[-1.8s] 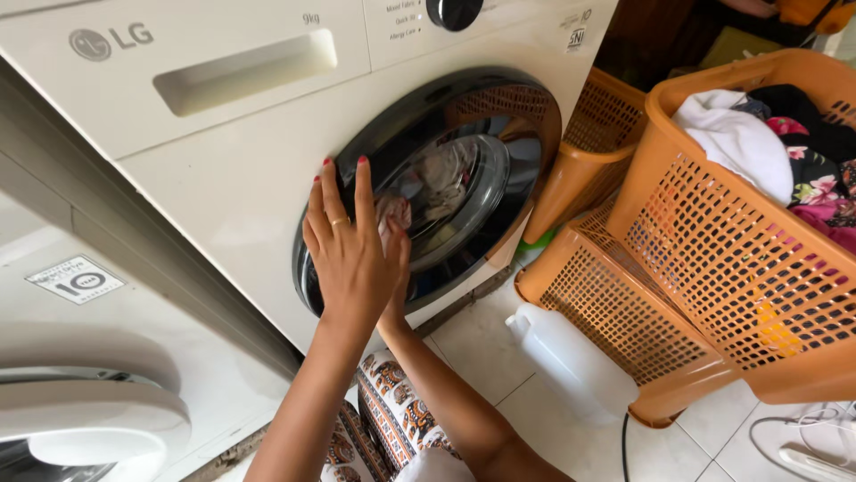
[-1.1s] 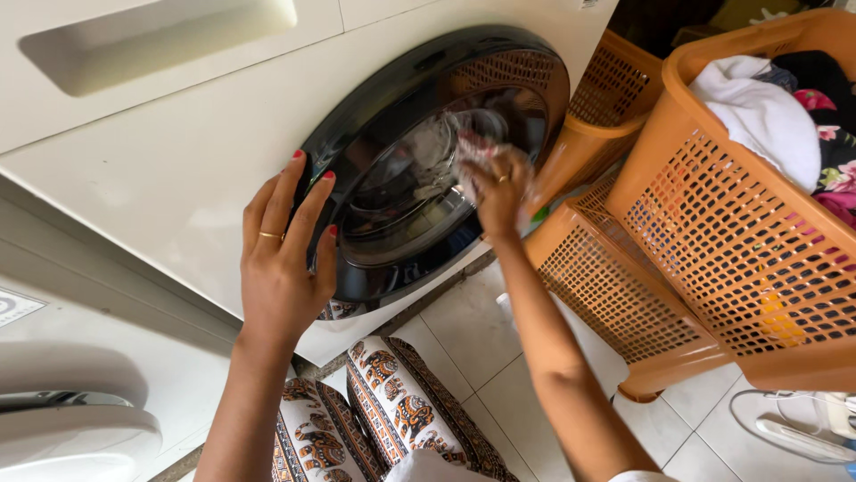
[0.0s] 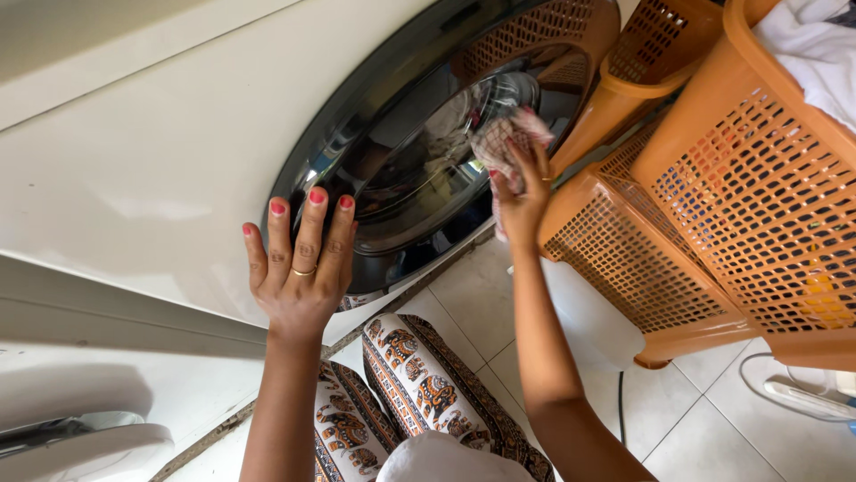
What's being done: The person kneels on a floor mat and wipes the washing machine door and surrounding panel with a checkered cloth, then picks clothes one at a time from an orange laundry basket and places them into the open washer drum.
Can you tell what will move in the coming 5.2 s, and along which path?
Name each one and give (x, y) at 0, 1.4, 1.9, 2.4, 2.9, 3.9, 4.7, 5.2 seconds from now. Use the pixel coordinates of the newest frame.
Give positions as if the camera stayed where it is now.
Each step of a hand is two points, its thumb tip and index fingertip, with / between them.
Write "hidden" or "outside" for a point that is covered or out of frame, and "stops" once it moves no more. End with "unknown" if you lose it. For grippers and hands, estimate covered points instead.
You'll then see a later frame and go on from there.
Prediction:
red and white checkered cloth: (508, 139) (514, 165) (379, 275) (570, 76) (384, 254) (575, 49) (583, 73) (406, 216)
left hand: (348, 222)/(347, 195) (352, 240)/(368, 219) (336, 249)/(358, 221) (333, 247)/(347, 219) (328, 244)/(347, 210) (314, 250)/(315, 228) (312, 254)/(333, 227) (314, 254)/(335, 225)
right hand: (494, 174)/(513, 145) (511, 202)/(505, 167) (379, 261)/(379, 234) (537, 109)/(533, 111) (386, 250)/(386, 224) (580, 58)/(627, 25) (541, 107)/(540, 111) (416, 223)/(405, 207)

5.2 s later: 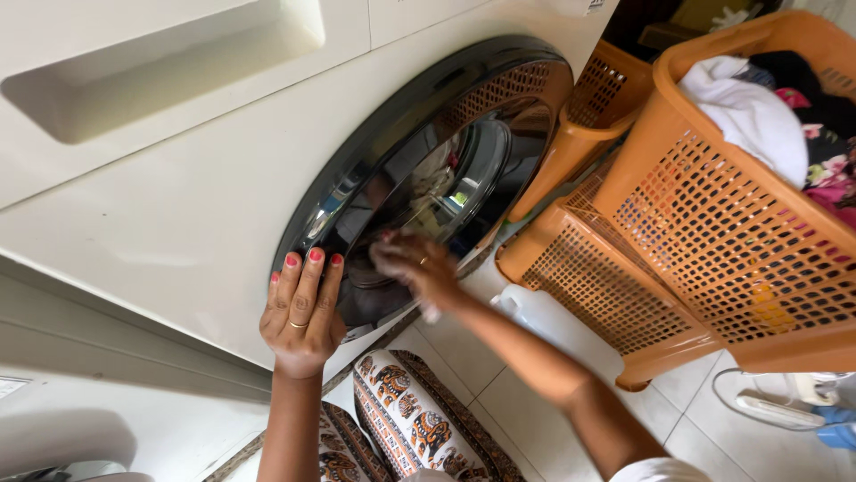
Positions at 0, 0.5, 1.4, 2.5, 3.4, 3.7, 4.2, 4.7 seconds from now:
red and white checkered cloth: (392, 252) (415, 238) (365, 263) (430, 231) (536, 154) (378, 293) (514, 129) (383, 229)
left hand: (314, 285)/(334, 257) (316, 282)/(337, 254) (319, 290)/(339, 264) (320, 287)/(341, 261) (338, 276)/(337, 268) (331, 280)/(339, 268) (311, 291)/(330, 266) (313, 291)/(331, 264)
right hand: (402, 259)/(391, 243) (418, 230)/(422, 215) (378, 230)/(386, 189) (423, 246)/(419, 220) (504, 177)/(487, 169) (381, 285)/(378, 260) (501, 147)/(507, 128) (375, 227)/(386, 213)

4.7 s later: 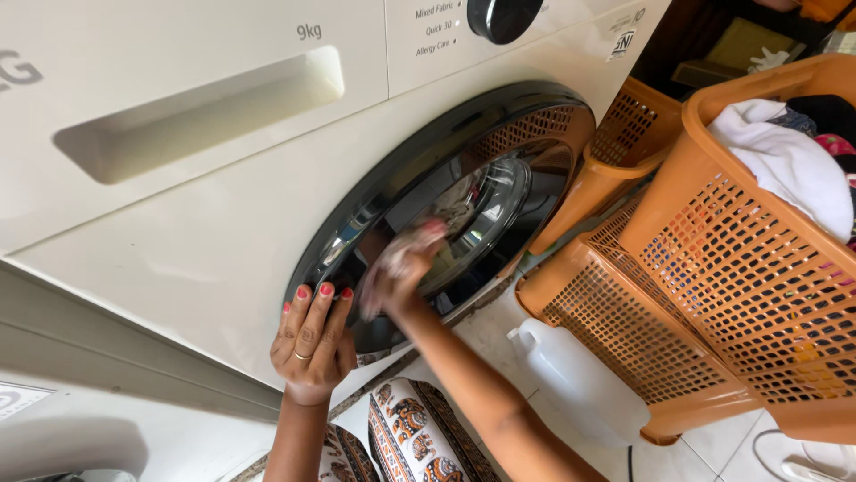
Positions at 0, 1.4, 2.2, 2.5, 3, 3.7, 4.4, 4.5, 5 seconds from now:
red and white checkered cloth: (401, 257) (494, 183) (560, 138) (519, 259) (373, 284) (598, 347) (659, 350) (669, 360) (586, 364)
translucent white plastic jug: (580, 380) (580, 380) (580, 380) (580, 380) (580, 380) (549, 364) (575, 368) (569, 353) (532, 309)
white screw cap: (514, 336) (514, 336) (514, 336) (514, 336) (514, 336) (514, 336) (545, 299) (559, 281) (532, 263)
left hand: (327, 318)/(345, 293) (329, 315)/(347, 289) (345, 299)/(359, 287) (340, 308)/(354, 295) (320, 319)/(339, 297) (381, 329)/(393, 307) (370, 318)/(378, 311) (372, 319)/(381, 310) (377, 315)/(385, 311)
right hand: (393, 255)/(405, 242) (488, 173)/(494, 175) (535, 154)/(588, 118) (519, 246)/(556, 244) (362, 296)/(367, 261) (532, 328)/(550, 313) (589, 343)/(601, 337) (601, 336)/(620, 324) (575, 311)/(605, 300)

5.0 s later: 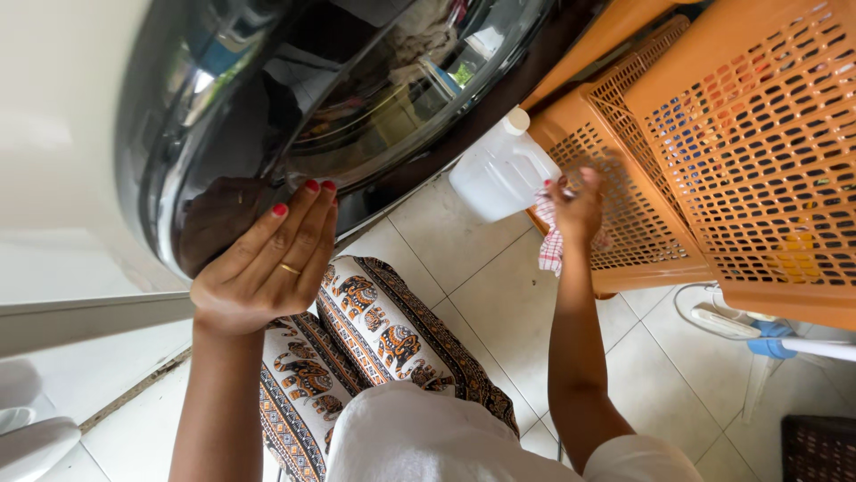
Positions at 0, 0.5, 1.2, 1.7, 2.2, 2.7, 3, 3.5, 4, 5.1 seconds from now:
red and white checkered cloth: (552, 234) (498, 32) (422, 179) (407, 234) (500, 195) (463, 290) (525, 222) (566, 295) (570, 350) (576, 354)
translucent white plastic jug: (503, 171) (511, 173) (511, 173) (511, 173) (484, 160) (498, 171) (497, 170) (535, 235) (530, 308) (549, 256)
white screw cap: (516, 120) (517, 121) (520, 122) (520, 122) (520, 120) (535, 122) (533, 122) (599, 192) (557, 270) (529, 243)
left hand: (315, 205)/(326, 197) (317, 203)/(324, 196) (309, 205)/(320, 198) (303, 203)/(319, 202) (307, 209)/(318, 205) (302, 208)/(313, 211) (299, 210)/(320, 217) (329, 230)/(343, 240) (478, 293)/(516, 268) (473, 268)/(478, 229)
right hand: (551, 178)/(587, 167) (458, 64)/(471, 47) (422, 174)/(433, 152) (413, 209)/(421, 186) (504, 150)/(513, 107) (464, 260)/(461, 221) (536, 176)/(569, 158) (577, 251)/(601, 241) (569, 311)/(574, 290) (583, 309)/(593, 286)

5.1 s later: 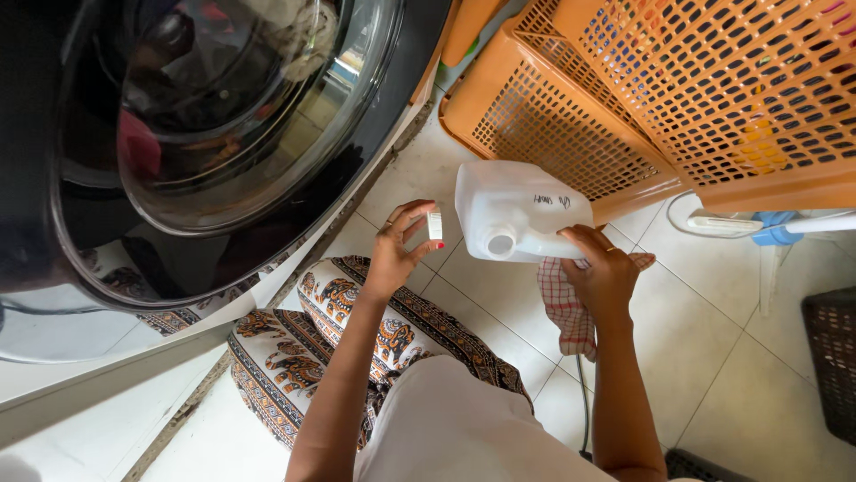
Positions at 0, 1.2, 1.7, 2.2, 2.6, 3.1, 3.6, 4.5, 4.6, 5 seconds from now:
red and white checkered cloth: (566, 301) (543, 288) (539, 291) (541, 290) (535, 288) (543, 283) (535, 277) (524, 288) (526, 284) (519, 280)
translucent white plastic jug: (519, 210) (495, 228) (479, 243) (479, 243) (476, 238) (473, 237) (476, 218) (474, 232) (471, 230) (465, 222)
white screw cap: (435, 225) (425, 228) (411, 240) (410, 259) (420, 249) (442, 250) (450, 233) (444, 250) (439, 238) (430, 231)
left hand: (442, 245)/(435, 205) (455, 242)/(451, 207) (453, 245)/(432, 217) (433, 248)/(460, 209) (433, 240)/(442, 209) (454, 218)/(430, 178) (447, 241)/(428, 194) (431, 251)/(443, 226) (440, 259)/(432, 213) (430, 235)/(418, 206)
right hand: (563, 255)/(566, 230) (517, 244)/(511, 217) (509, 251)/(505, 221) (510, 247)/(505, 216) (500, 246)/(498, 216) (511, 238)/(509, 208) (508, 232)/(504, 200) (497, 242)/(487, 215) (500, 241)/(491, 213) (490, 235)/(483, 206)

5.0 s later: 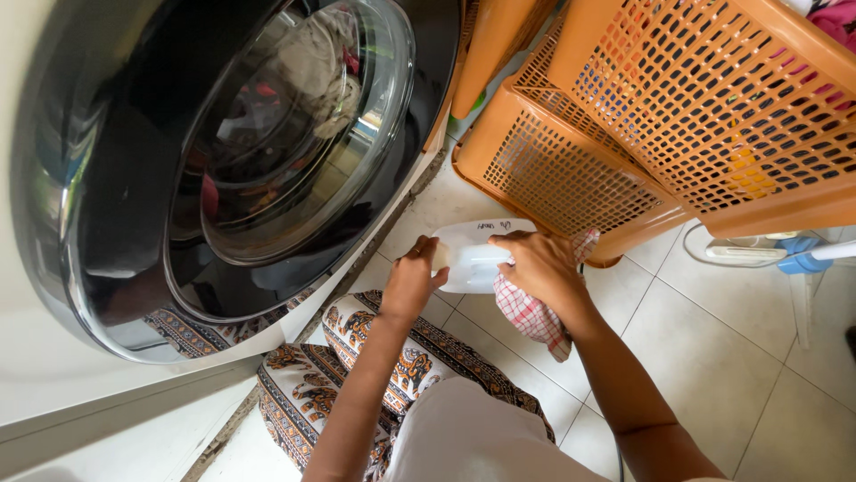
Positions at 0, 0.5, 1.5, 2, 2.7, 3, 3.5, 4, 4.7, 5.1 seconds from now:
red and white checkered cloth: (532, 309) (532, 311) (537, 315) (545, 320) (501, 240) (507, 253) (559, 321) (514, 288) (421, 221) (412, 52)
translucent white plastic jug: (479, 256) (474, 257) (490, 261) (492, 276) (531, 248) (541, 252) (529, 245) (496, 205) (506, 218) (506, 218)
white screw cap: (439, 254) (434, 253) (452, 263) (462, 264) (466, 210) (468, 216) (468, 217) (434, 185) (431, 191) (431, 191)
left hand: (446, 269)/(434, 243) (452, 263)/(425, 251) (463, 271)/(437, 266) (469, 280)/(451, 246) (445, 281)/(429, 248) (445, 284)/(431, 252) (445, 293)/(431, 261) (439, 287)/(421, 250) (411, 236)/(412, 215) (378, 245)/(364, 216)
right hand: (502, 267)/(494, 239) (502, 268)/(495, 240) (512, 276)/(501, 250) (520, 282)/(521, 262) (495, 203)/(491, 188) (492, 221)/(493, 191) (558, 286)/(580, 295) (516, 247)/(550, 222) (425, 226)/(436, 191) (405, 105)/(395, 84)

